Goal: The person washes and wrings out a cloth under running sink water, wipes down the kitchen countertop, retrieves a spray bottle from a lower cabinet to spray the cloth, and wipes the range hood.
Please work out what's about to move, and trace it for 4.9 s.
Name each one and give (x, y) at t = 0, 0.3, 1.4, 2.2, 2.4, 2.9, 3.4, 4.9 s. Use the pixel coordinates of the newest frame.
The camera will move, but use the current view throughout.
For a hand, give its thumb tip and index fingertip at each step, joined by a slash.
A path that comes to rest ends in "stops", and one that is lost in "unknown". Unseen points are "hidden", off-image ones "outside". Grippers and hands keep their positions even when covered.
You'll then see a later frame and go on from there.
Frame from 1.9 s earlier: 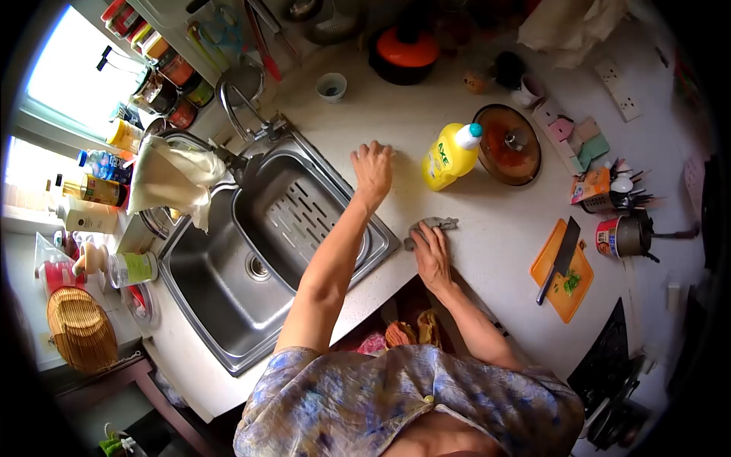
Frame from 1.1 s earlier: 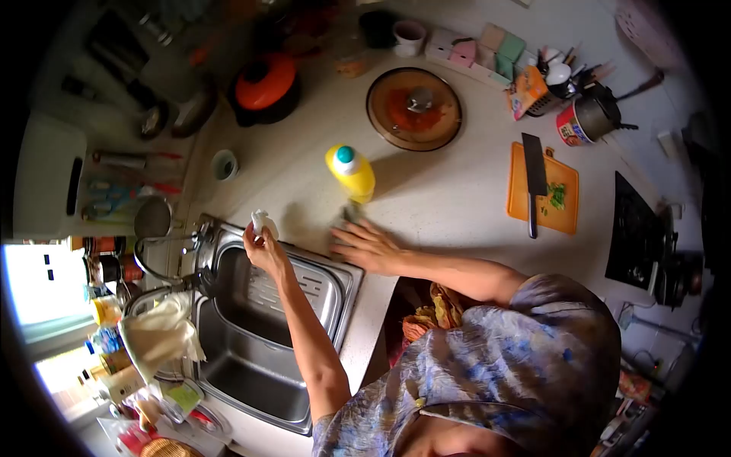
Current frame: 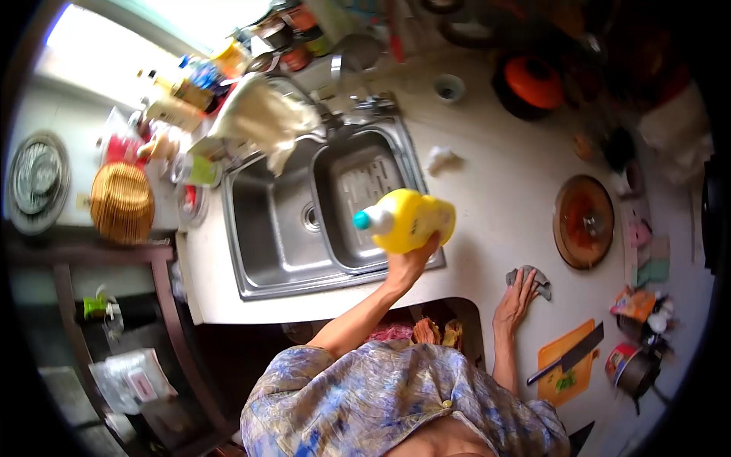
gray cleaning cloth: (530, 281) (518, 256) (502, 247) (547, 304) (502, 372) (525, 440) (541, 442) outside
yellow dish soap bottle: (409, 221) (243, 223) (203, 148) (254, 216) hidden hidden hidden hidden
left hand: (438, 236)/(420, 210) (271, 223)/(257, 214) (252, 143)/(249, 143) (306, 226)/(307, 214) (397, 239)/(396, 214) (533, 332)/(532, 308) (527, 358)/(527, 342) (518, 444)/(521, 435)
right hand: (513, 289)/(523, 270) (501, 262)/(510, 243) (482, 248)/(490, 231) (525, 301)/(536, 288) (482, 373)/(493, 368) (509, 431)/(524, 430) (538, 434)/(548, 435) outside

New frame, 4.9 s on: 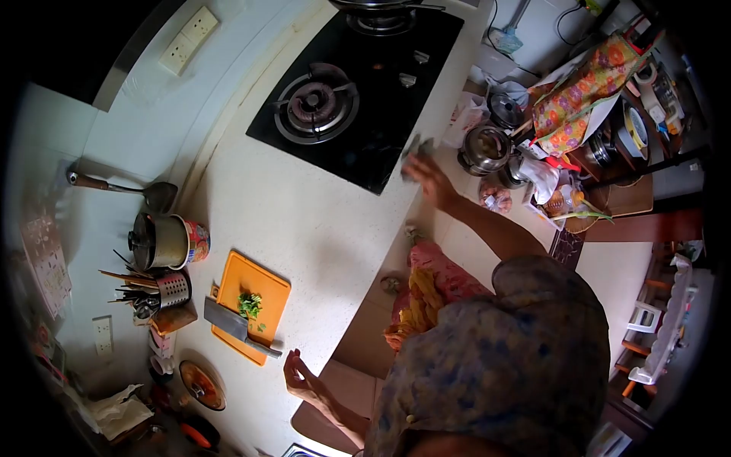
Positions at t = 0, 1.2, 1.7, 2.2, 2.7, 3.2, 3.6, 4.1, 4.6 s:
gray cleaning cloth: (417, 157) (402, 37) (429, 23) (469, 42) (441, 138) (431, 135) (399, 169) (375, 226) (329, 315)
left hand: (294, 358)/(291, 352) (378, 161)/(372, 160) (372, 137)/(368, 137) (380, 108)/(376, 119) unknown
right hand: (423, 176)/(406, 164) (411, 42)/(400, 31) (430, 18)/(421, 19) (464, 54)/(463, 43) (447, 142)/(436, 135) (431, 129)/(430, 129) (404, 163)/(390, 163) (400, 228)/(389, 250) (351, 315)/(346, 337)

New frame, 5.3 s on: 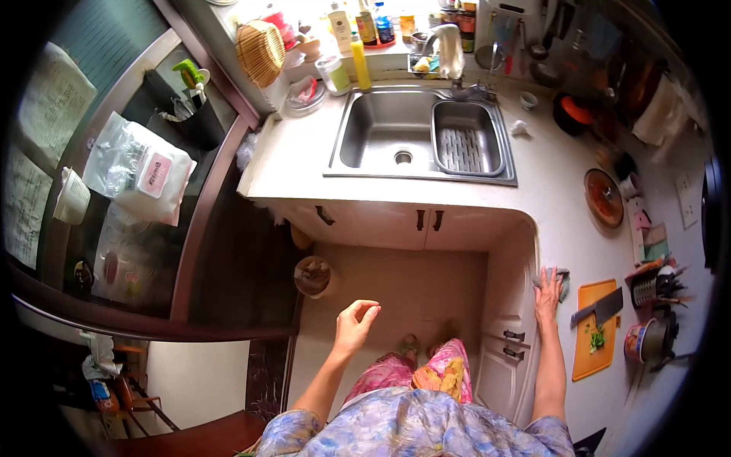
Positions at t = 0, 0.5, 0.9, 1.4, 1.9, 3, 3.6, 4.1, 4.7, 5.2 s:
gray cleaning cloth: (553, 282) (482, 203) (412, 181) (518, 180) stops
white cabinet door: (379, 225) (379, 225) (376, 230) (372, 237) (386, 233) (361, 266) (359, 273) (365, 259) (385, 240) (385, 240)
white spray bottle: hidden hidden hidden hidden hidden (398, 219) (407, 235) (418, 253) (531, 231) (585, 212)
left hand: (376, 308)/(377, 305) (366, 250)/(370, 251) (404, 163)/(425, 156) (409, 234)/(407, 232) (417, 244)/(413, 236) (356, 296)/(358, 289) (355, 298)/(358, 290) (377, 286)/(376, 283) (491, 280)/(491, 225) (559, 248)/(565, 230)
right hand: (537, 290)/(544, 268) (467, 207)/(467, 193) (439, 163)/(425, 163) (542, 176)/(545, 175) (502, 223)/(500, 223) (401, 213)/(405, 220) (400, 205)/(403, 208) (431, 245)/(433, 247) (546, 233)/(547, 218) (610, 216)/(598, 160)

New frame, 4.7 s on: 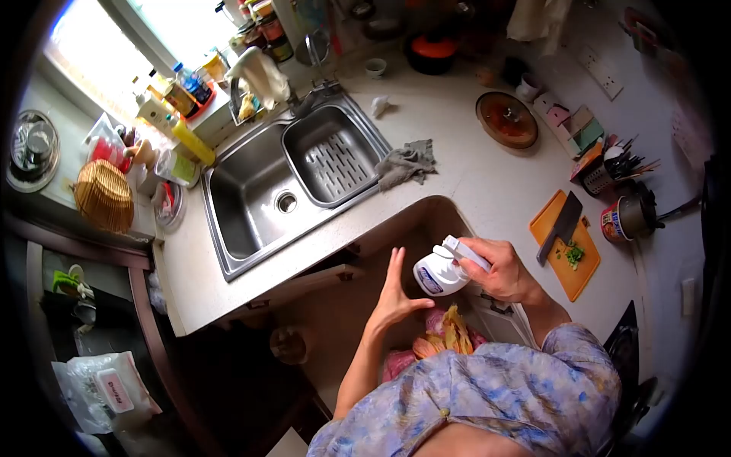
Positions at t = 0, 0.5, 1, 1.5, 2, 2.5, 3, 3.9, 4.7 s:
gray cleaning cloth: (407, 163) (407, 163) (407, 163) (412, 160) (403, 148) (400, 131) (427, 159) (410, 153) (253, 191)
white spray bottle: (445, 270) (502, 200) (501, 182) (512, 195) (507, 226) (515, 228) (527, 229) (533, 247) (298, 215)
left hand: (434, 304)/(402, 249) (488, 247)/(486, 215) (493, 223)/(483, 200) (393, 160)/(388, 151) (396, 138)/(396, 128) (407, 112)/(400, 113) (410, 148)/(407, 135) (401, 121)/(403, 135) (219, 188)/(242, 172)
right hand: (465, 262)/(457, 243) (540, 216)/(495, 136) (509, 154)/(501, 137) (521, 186)/(523, 167) (508, 214)/(513, 195) (510, 215)/(516, 199) (525, 219)/(531, 203) (529, 236)/(537, 220) (270, 206)/(267, 200)

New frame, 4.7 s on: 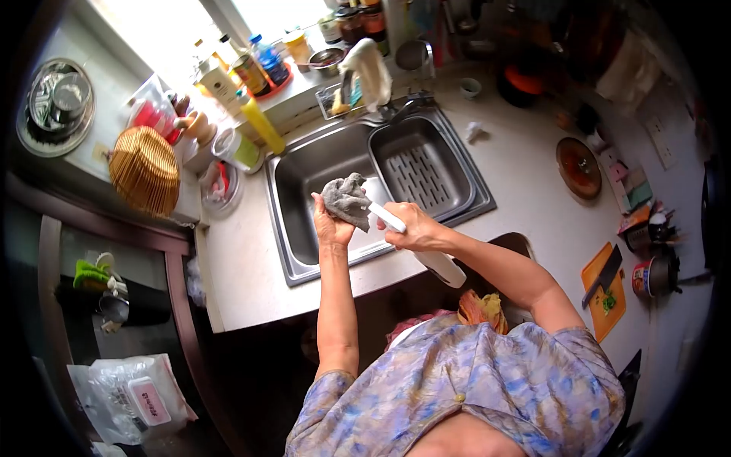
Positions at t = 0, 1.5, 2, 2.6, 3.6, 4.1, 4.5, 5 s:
gray cleaning cloth: (347, 200) (301, 219) (302, 218) (305, 218) (307, 220) (312, 219) stops
white spray bottle: (419, 246) (367, 231) (367, 235) (367, 240) (384, 232) (379, 239) (375, 241) (378, 231)
left hand: (312, 192)/(342, 179) (279, 214)/(303, 198) (282, 213)/(305, 198) (280, 214)/(302, 201) (285, 215)/(312, 202) (290, 213)/(312, 200) (287, 213)/(309, 201) (290, 210)/(321, 200)
right hand: (388, 231)/(384, 223) (332, 221)/(332, 220) (328, 227)/(329, 223) (335, 235)/(333, 233) (342, 222)/(341, 221) (340, 233)/(337, 228) (338, 236)/(335, 231) (334, 228)/(336, 222)

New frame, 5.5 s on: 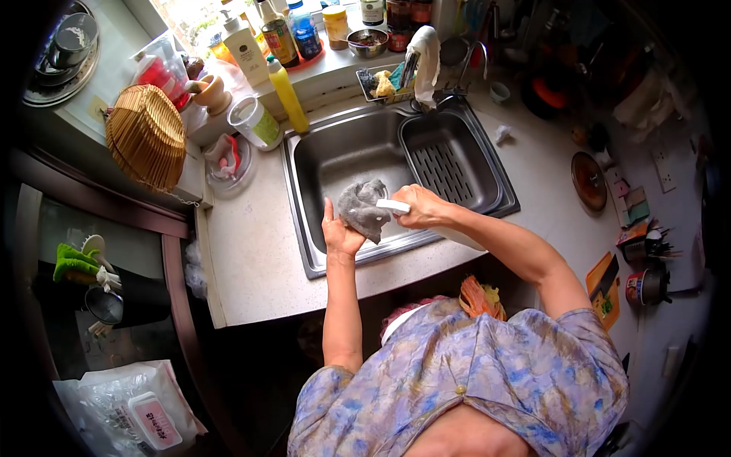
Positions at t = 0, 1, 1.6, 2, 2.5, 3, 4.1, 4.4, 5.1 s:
gray cleaning cloth: (363, 207) (364, 203) (385, 205) (426, 210) (493, 221) (506, 229) (568, 388) (559, 441) (610, 451)
white spray bottle: (441, 227) (435, 228) (465, 230) (495, 230) (584, 199) (587, 200) (582, 222) (582, 222) hidden
left hand: (327, 197)/(363, 187) (331, 196)/(360, 185) (353, 198)/(384, 184) (395, 196)/(421, 187) (476, 204)/(492, 199) (492, 211)/(506, 208) (577, 368)/(569, 378) (573, 431)/(564, 438) (614, 426)/(611, 419)
right hand: (402, 215)/(394, 213) (394, 217)/(390, 211) (429, 219)/(418, 217) (471, 221)/(465, 218) (580, 186)/(577, 173) (583, 180)/(586, 172) (582, 389)/(577, 382) (560, 447)/(563, 444) unknown

